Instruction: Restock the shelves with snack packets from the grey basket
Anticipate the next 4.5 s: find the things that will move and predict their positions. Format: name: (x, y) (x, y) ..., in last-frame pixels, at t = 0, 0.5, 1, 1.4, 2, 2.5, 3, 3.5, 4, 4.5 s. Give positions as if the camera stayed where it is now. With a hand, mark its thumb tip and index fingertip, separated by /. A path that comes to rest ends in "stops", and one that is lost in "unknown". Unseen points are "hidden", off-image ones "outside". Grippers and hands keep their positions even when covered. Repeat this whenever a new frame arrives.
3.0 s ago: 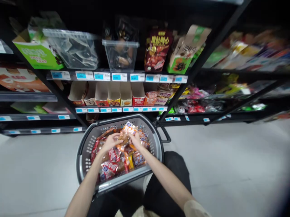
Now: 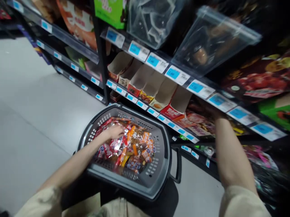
red snack packet: hidden hidden hidden hidden (125, 138) (136, 131) (134, 128) (140, 132) stops

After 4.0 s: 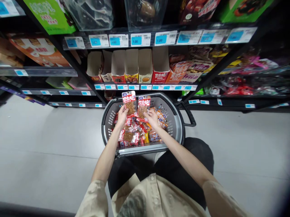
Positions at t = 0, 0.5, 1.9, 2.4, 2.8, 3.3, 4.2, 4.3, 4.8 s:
red snack packet: (144, 108) (142, 108) (141, 110) (141, 112) (145, 114) (145, 114) (143, 113) (146, 110) (145, 111)
red snack packet: (130, 104) (130, 107) (117, 105) (138, 105) (142, 103) (140, 106) hidden hidden hidden
red snack packet: hidden hidden hidden hidden (124, 119) (125, 120) (130, 108) (135, 106) (132, 110)
left hand: (129, 109)/(128, 106) (127, 108)/(127, 106) (119, 106)/(123, 102) (138, 114)/(135, 114) (137, 125)/(132, 129) (127, 131)/(129, 131) (132, 111)/(127, 102) (133, 110)/(126, 104) (132, 109)/(131, 106)
right hand: (143, 112)/(147, 113) (142, 113)/(146, 113) (143, 113)/(145, 113) (144, 111)/(143, 113) (141, 114)/(144, 113) (143, 111)/(143, 112) stops

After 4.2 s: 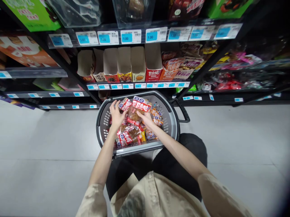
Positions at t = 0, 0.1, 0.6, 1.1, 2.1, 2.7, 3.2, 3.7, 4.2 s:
red snack packet: (138, 112) (141, 109) (140, 110) (141, 111) (138, 113) (156, 80) (155, 66) hidden hidden
red snack packet: (125, 107) (130, 105) (127, 109) (130, 110) (128, 111) (124, 111) (124, 111) (124, 110) (127, 114)
left hand: (127, 110)/(121, 102) (128, 110)/(121, 103) (127, 108)/(126, 106) (131, 111)/(128, 106) (129, 111)/(126, 106) (124, 111)/(123, 106) (124, 111)/(122, 106) (125, 110)/(123, 106) (130, 113)/(127, 107)
right hand: (137, 112)/(136, 112) (139, 110)/(137, 110) (137, 111)/(136, 111) (138, 111)/(138, 110) (141, 108)/(140, 111) (155, 84)/(158, 82) (159, 65)/(159, 63) (156, 68)/(158, 61) (131, 122)/(132, 114)

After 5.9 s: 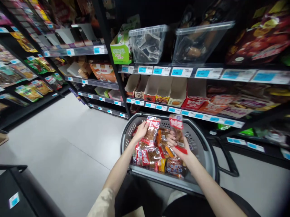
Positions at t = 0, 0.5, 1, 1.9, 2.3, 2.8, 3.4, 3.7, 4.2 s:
red snack packet: (151, 131) (153, 135) (152, 127) (163, 136) (182, 117) (209, 90) (198, 95) (196, 96) (201, 96)
red snack packet: (178, 133) (187, 132) (158, 130) (167, 138) (186, 118) (212, 91) (200, 96) (198, 97) (202, 97)
left hand: (149, 122)/(149, 126) (154, 132)/(153, 133) (150, 121)/(152, 123) (158, 140)/(162, 132) (154, 128)/(156, 122) (155, 131)/(157, 129) (155, 131)/(157, 131) (150, 132)/(153, 133) (146, 133)/(149, 132)
right hand: (171, 133)/(173, 137) (177, 130)/(179, 134) (163, 133)/(164, 134) (160, 140)/(160, 134) unknown

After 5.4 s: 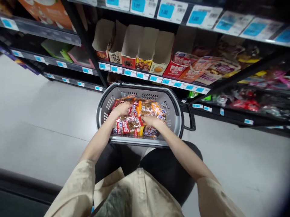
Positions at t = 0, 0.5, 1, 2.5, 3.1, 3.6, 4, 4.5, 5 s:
orange snack packet: hidden hidden hidden hidden (134, 107) (137, 98) (131, 93) (131, 91) (129, 91)
orange snack packet: hidden hidden hidden (146, 110) (146, 109) (146, 102) (144, 96) (134, 92) (130, 92)
left hand: (127, 112)/(132, 109) (131, 113)/(133, 112) (131, 111)/(133, 111) (131, 110)/(133, 108) (132, 106)/(133, 107) (136, 100)/(134, 97) (132, 94)/(129, 92) (134, 97)/(131, 90) (129, 97)/(128, 90)
right hand: (148, 129)/(143, 122) (146, 118)/(143, 116) (150, 116)/(148, 106) (141, 119)/(143, 106) (144, 110)/(140, 104) (143, 107)/(135, 103) (143, 106)/(135, 103) (148, 102)/(137, 96) (159, 120)/(156, 119)

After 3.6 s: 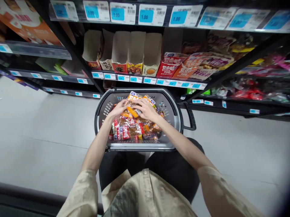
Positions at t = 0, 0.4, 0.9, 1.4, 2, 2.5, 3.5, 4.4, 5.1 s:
orange snack packet: (132, 102) (125, 99) (125, 96) (124, 96) (125, 100) (126, 101) (131, 101) (131, 100) (132, 103)
orange snack packet: (142, 106) (140, 100) (129, 98) (125, 98) (126, 101) (127, 102) hidden hidden hidden
orange snack packet: hidden hidden hidden (147, 115) (147, 112) (142, 100) (141, 100) (132, 100) (133, 102)
left hand: (131, 105)/(130, 102) (126, 100)/(124, 98) (129, 102)/(125, 96) (124, 103)/(122, 96) (123, 106)/(124, 99) (124, 106)/(125, 100) (136, 107)/(131, 100) (131, 101)/(132, 98) (134, 104)/(132, 98)
right hand: (139, 111)/(130, 108) (139, 110)/(131, 108) (144, 105)/(132, 101) (158, 121)/(155, 121) (151, 106)/(148, 109) (151, 98)/(148, 102) (147, 100)/(145, 100) (138, 107)/(139, 111) (134, 106)/(137, 107)

